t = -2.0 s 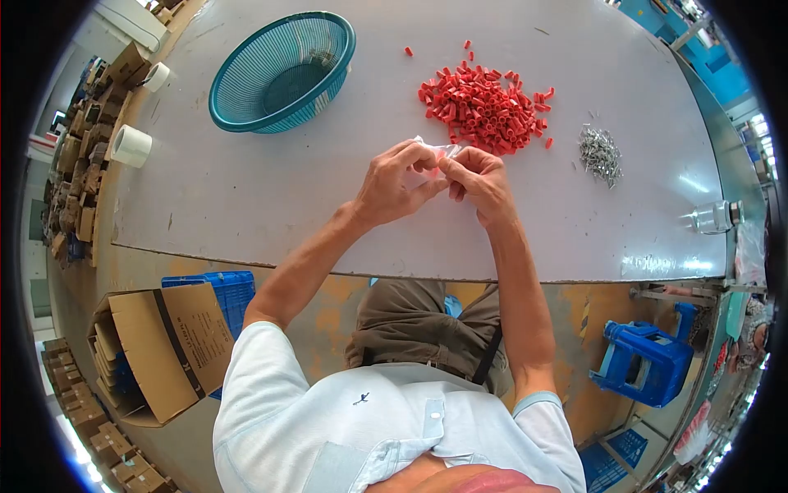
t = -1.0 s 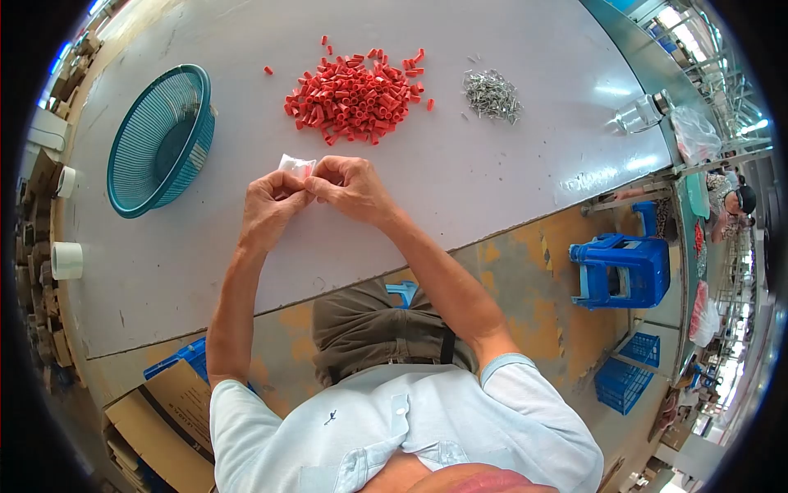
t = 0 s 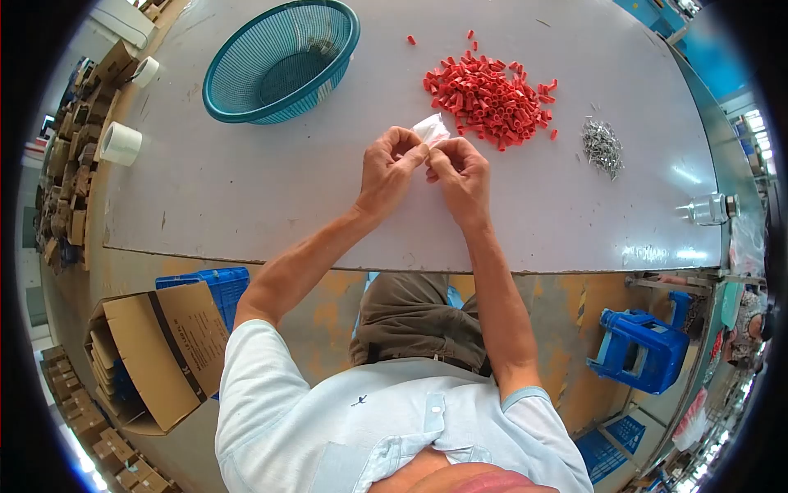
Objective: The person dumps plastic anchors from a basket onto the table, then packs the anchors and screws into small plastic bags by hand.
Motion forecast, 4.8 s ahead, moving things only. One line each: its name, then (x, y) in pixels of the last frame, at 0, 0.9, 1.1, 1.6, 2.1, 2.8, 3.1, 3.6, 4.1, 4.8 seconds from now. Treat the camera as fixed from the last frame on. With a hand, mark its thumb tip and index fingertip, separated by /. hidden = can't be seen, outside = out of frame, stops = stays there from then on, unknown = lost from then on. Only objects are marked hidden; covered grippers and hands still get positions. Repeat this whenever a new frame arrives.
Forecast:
clear pack of small zip bags: (431, 132) (430, 137) (441, 134) (430, 140) (416, 135) (424, 141) (426, 141) (417, 142) (425, 142) (438, 147)
left hand: (423, 145)/(420, 148) (426, 147)/(424, 151) (435, 150)/(432, 154) (441, 163)/(441, 158) (430, 141)/(425, 144) (438, 157)/(438, 154) (439, 160)/(439, 156) (439, 166)/(440, 159) stops
right hand: (434, 153)/(434, 155) (442, 156)/(440, 162) (449, 155)/(444, 159) (448, 170)/(449, 169) (467, 170)/(469, 169) (446, 164)/(440, 162) (450, 164)/(443, 162) (447, 171)/(444, 169) (450, 169)/(450, 170) (456, 167)/(450, 168)

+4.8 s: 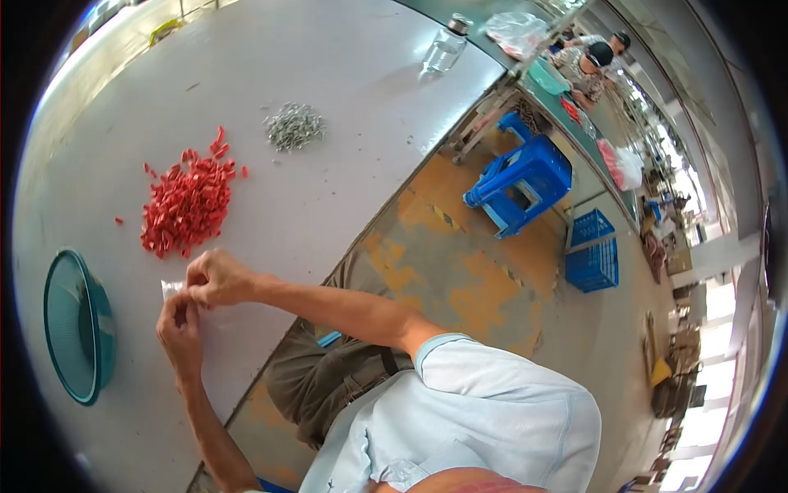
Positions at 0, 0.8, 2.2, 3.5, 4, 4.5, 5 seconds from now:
clear pack of small zip bags: (175, 291) (170, 293) (169, 293) (158, 310) (164, 309) stops
left hand: (188, 301)/(187, 298) (189, 303)/(184, 298) (186, 304)/(186, 301) (138, 318)/(146, 313) (141, 312)/(150, 310) (164, 309)/(167, 304) (176, 309)/(175, 311)
right hand: (191, 292)/(193, 294) (191, 301)/(193, 294) (190, 298)/(190, 300) (182, 287)/(181, 289) (181, 295)/(181, 295) (172, 301)/(172, 300) (179, 299)/(180, 304)

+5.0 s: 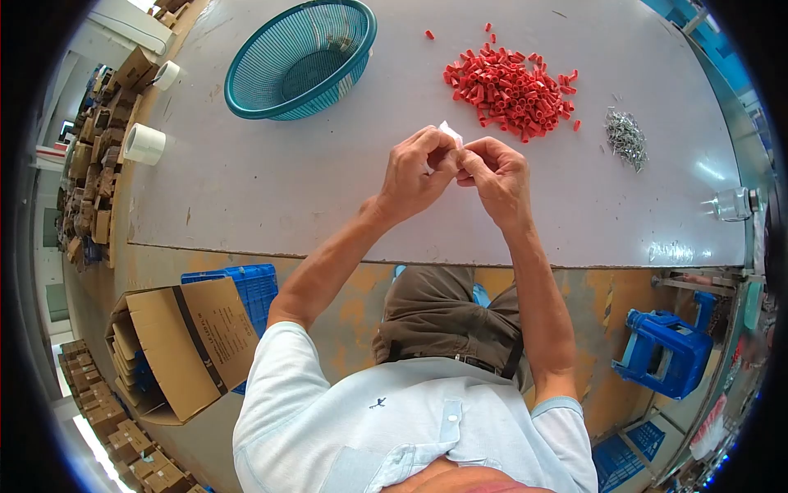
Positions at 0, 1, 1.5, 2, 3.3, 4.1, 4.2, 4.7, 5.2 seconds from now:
clear pack of small zip bags: (448, 139) (471, 134) (469, 135) (486, 160) (483, 178) (480, 175) (478, 176) (478, 152) (479, 166)
left hand: (452, 152)/(450, 152) (446, 137)/(451, 133) (448, 140)/(446, 131) (473, 152)/(469, 116) (481, 152)/(482, 150) (486, 162)/(481, 155) (486, 162)/(484, 153) (481, 157)/(470, 153) (480, 162)/(487, 148)
right hand: (464, 150)/(457, 152) (512, 148)/(502, 147) (501, 150)/(493, 153) (497, 154)/(491, 166) (501, 164)/(501, 165) (490, 176)/(490, 165) (495, 174)/(495, 167) (494, 170)/(499, 157) (494, 160)/(490, 149)

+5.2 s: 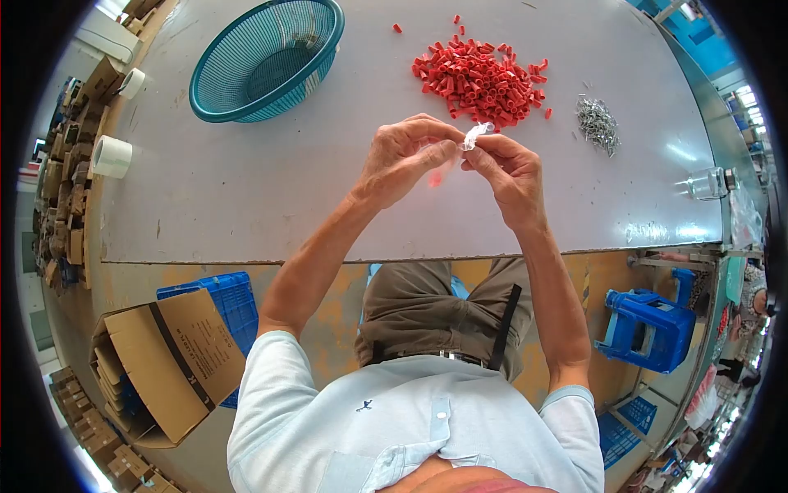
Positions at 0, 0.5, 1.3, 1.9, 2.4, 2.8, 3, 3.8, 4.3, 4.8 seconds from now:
clear pack of small zip bags: (453, 158) (453, 177) (464, 168) (475, 145) (465, 168) (461, 167) (460, 167) (460, 163) (453, 149) (463, 155)
left hand: (454, 154)/(461, 139) (452, 158)/(455, 151) (461, 159)/(465, 152) (464, 163)/(468, 156) (459, 153)/(462, 143) (457, 153)/(458, 142) (457, 151)/(455, 145) (442, 148)/(437, 142) (455, 140)/(437, 148) (452, 152)/(445, 145)
right hand: (469, 151)/(463, 141) (463, 164)/(462, 161) (486, 147)/(476, 159) (486, 149)/(479, 154) (472, 158)/(467, 148) (464, 159)/(463, 151) (465, 157)/(464, 154) (485, 160)/(483, 161) (466, 162)/(466, 154) (473, 153)/(485, 149)

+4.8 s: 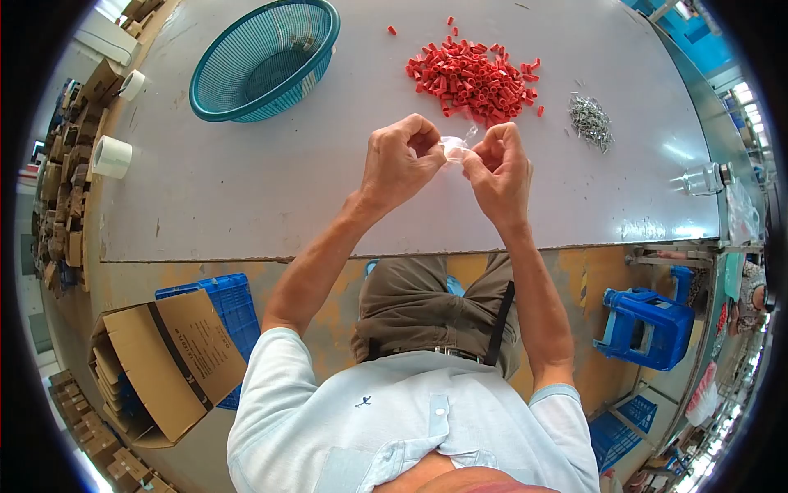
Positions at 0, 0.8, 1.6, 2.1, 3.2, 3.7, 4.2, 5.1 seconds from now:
clear pack of small zip bags: (454, 150) (459, 144) (441, 166) (429, 166) (438, 163) (428, 166) (430, 162) (381, 152)
single small clear plastic bag: hidden hidden hidden hidden hidden hidden (452, 159) (493, 161)
teal plastic basket: (265, 60) (265, 60) (265, 60) (266, 52) (298, 61) stops
left hand: (443, 147)/(437, 141) (436, 148)/(446, 134) (422, 146)/(433, 136) (314, 82)/(311, 50) (427, 177)/(436, 147) (438, 183)/(438, 133) (430, 174)/(432, 156) (485, 167)/(482, 165)
right hand: (464, 148)/(476, 145) (483, 151)/(473, 134) (452, 160)/(452, 165) (457, 162)/(458, 168) (466, 159)/(469, 162) (450, 158)/(456, 157) (462, 162)/(462, 150) (504, 166)/(507, 148)

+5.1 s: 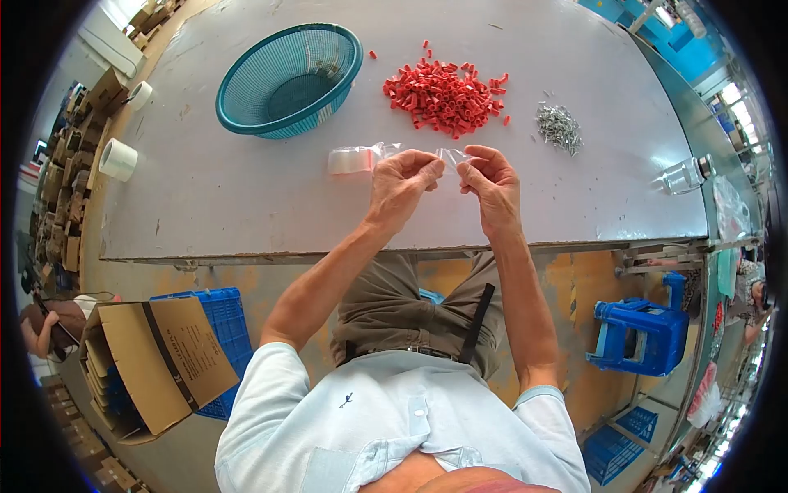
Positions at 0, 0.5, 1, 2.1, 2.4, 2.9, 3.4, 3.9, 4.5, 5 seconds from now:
single small clear plastic bag: (451, 160) (458, 167) (468, 168) (474, 156) (464, 139) (493, 159) stops
left hand: (443, 165)/(442, 165) (457, 173)/(454, 173) (468, 176)/(461, 170) (468, 157)/(461, 154) (455, 145)/(453, 142) (475, 165)/(476, 164) (468, 160)/(469, 158) stops
right hand: (460, 163)/(465, 149) (464, 172)/(465, 173) (479, 161)/(475, 165) (483, 150)/(482, 152) (465, 151)/(482, 159) (486, 170)/(486, 169) (497, 175)/(497, 172) (558, 144)/(563, 135) (545, 125)/(547, 127) (546, 129)/(544, 129)

